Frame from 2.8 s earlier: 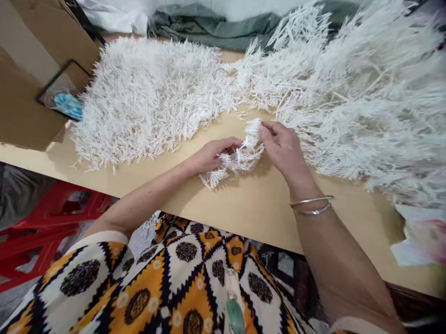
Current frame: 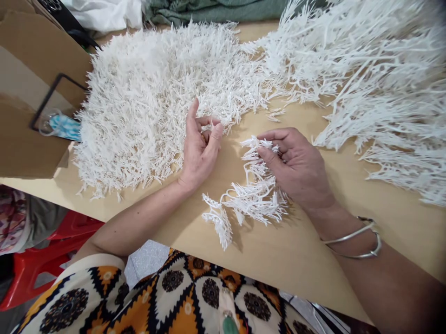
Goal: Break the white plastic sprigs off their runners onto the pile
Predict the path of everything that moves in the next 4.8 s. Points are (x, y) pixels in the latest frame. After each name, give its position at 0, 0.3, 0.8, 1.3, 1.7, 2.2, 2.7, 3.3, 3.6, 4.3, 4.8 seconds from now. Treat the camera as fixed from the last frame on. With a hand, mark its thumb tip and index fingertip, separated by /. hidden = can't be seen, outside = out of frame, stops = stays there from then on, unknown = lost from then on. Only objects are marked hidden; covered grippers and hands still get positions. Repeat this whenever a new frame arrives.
white plastic runner with sprigs: (256, 195) (257, 195) (254, 196) (256, 199) (256, 198) (255, 198) (255, 200) (256, 201) (255, 202) (256, 208) (256, 200)
left hand: (222, 126)/(204, 97) (246, 143)/(247, 131) (249, 146)/(244, 157) (219, 126)/(211, 105) (228, 127)/(230, 138) (247, 148)/(242, 153) (228, 130)/(220, 115) (245, 151)/(242, 156) (245, 149)/(239, 156) (227, 134)/(222, 142) (240, 142)/(245, 119)
right hand: (257, 149)/(257, 141) (257, 151)/(258, 141) (257, 151)/(253, 148) (256, 152)/(256, 146) (255, 152)/(257, 145) (255, 154)/(255, 150) (253, 155)/(254, 147) (253, 155)/(255, 151) (253, 157)/(254, 152) (259, 155)/(264, 152) (267, 146)/(272, 140)

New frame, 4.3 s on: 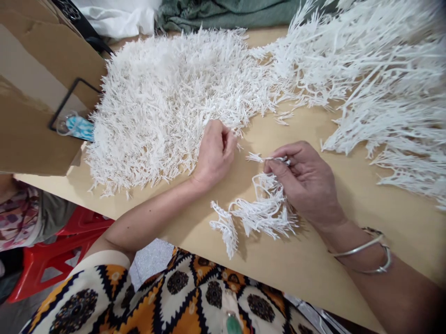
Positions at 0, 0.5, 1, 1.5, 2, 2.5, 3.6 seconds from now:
white plastic runner with sprigs: (263, 210) (264, 201) (263, 201) (261, 199) (265, 200) (266, 202) (275, 193)
left hand: (235, 135)/(230, 144) (248, 144)/(254, 121) (266, 159)/(259, 164) (267, 162)/(260, 168) (265, 154)/(253, 162) (258, 146)/(262, 138) (246, 140)/(240, 129)
right hand: (268, 157)/(273, 154) (276, 148)/(281, 142) (269, 152)/(276, 151) (273, 151)/(276, 155) (272, 148)/(280, 152) (276, 146)/(284, 149) (286, 138)/(292, 138)

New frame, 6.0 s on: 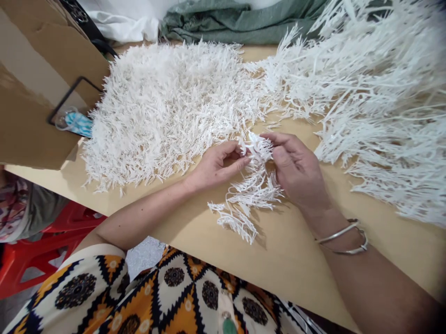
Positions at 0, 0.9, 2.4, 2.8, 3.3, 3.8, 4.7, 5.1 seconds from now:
white plastic runner with sprigs: (252, 188) (247, 199) (241, 208) (240, 208) (238, 205) (239, 205) (236, 210) (235, 205)
left hand: (254, 161)/(247, 161) (253, 162)/(254, 160) (254, 167)/(238, 174) (255, 163)/(240, 171) (254, 157)/(239, 169) (254, 160)/(243, 170) (255, 163)/(240, 174) (253, 158)/(240, 168)

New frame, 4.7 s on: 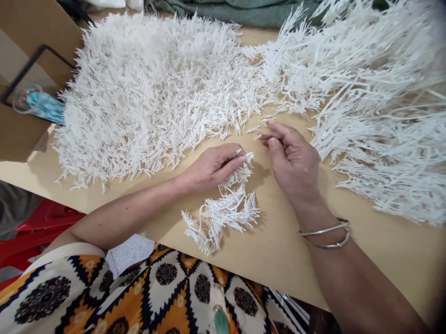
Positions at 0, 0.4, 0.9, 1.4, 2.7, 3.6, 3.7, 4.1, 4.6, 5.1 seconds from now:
white plastic runner with sprigs: (228, 207) (227, 202) (225, 209) (227, 201) (226, 197) (226, 206) (226, 204) (228, 198) (232, 200) (232, 213)
left hand: (250, 158)/(233, 169) (248, 153)/(233, 164) (253, 165)/(235, 173) (248, 152)/(233, 163) (246, 148)/(233, 159) (255, 172)/(237, 177) (256, 170)/(237, 176) (250, 156)/(232, 167) (253, 160)/(235, 165) (256, 176)/(240, 178)
right hand: (270, 138)/(266, 129) (249, 153)/(246, 152) (267, 140)/(268, 145) (252, 151)/(248, 149) (248, 156)/(248, 155) (259, 144)/(262, 150) (264, 138)/(267, 146) (252, 153)/(249, 151) (253, 155)/(255, 158) (264, 142)/(267, 150)

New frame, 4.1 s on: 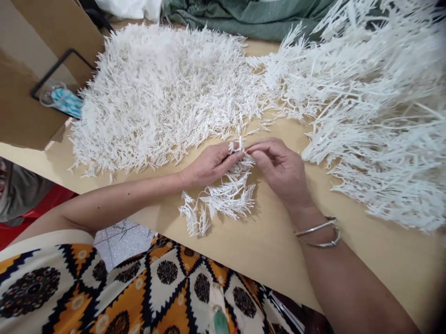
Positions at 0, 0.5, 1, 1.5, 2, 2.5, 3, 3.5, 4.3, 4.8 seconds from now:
white plastic runner with sprigs: (226, 193) (230, 195) (229, 207) (228, 189) (228, 193) (228, 187) (229, 188) (231, 186) (231, 181) (229, 181)
left hand: (248, 155)/(231, 165) (251, 159)/(235, 164) (253, 174)/(239, 175) (248, 153)/(233, 160) (247, 160)/(232, 164) (245, 149)/(228, 156) (246, 156)/(233, 161) (245, 147)/(242, 152) (250, 156)/(247, 155) (251, 154)/(244, 155)
right hand: (251, 152)/(248, 151) (251, 155)/(253, 157) (263, 144)/(265, 151) (253, 151)/(248, 150) (254, 149)/(257, 152) (247, 154)/(247, 150) (250, 153)/(252, 158) (264, 142)/(253, 139) (257, 148)/(252, 140) (247, 156)/(248, 147)

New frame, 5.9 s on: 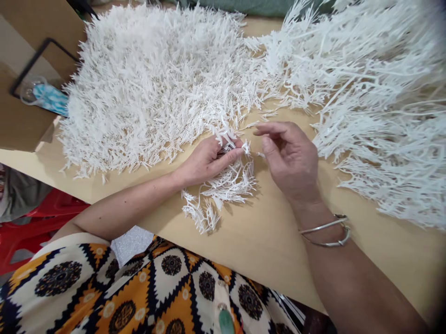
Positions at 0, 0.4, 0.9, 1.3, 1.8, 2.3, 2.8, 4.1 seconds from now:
left hand: (246, 151)/(239, 156) (246, 152)/(240, 154) (244, 147)/(239, 150) (248, 147)/(240, 148) (250, 150)/(240, 151) (249, 151)/(237, 157) (250, 158)/(239, 161) (245, 142)/(237, 147)
right hand: (259, 141)/(254, 129) (249, 147)/(246, 150) (271, 132)/(262, 123) (244, 150)/(246, 147) (242, 152)/(247, 147) (249, 145)/(249, 146) (274, 132)/(275, 132) (249, 149)/(249, 150)

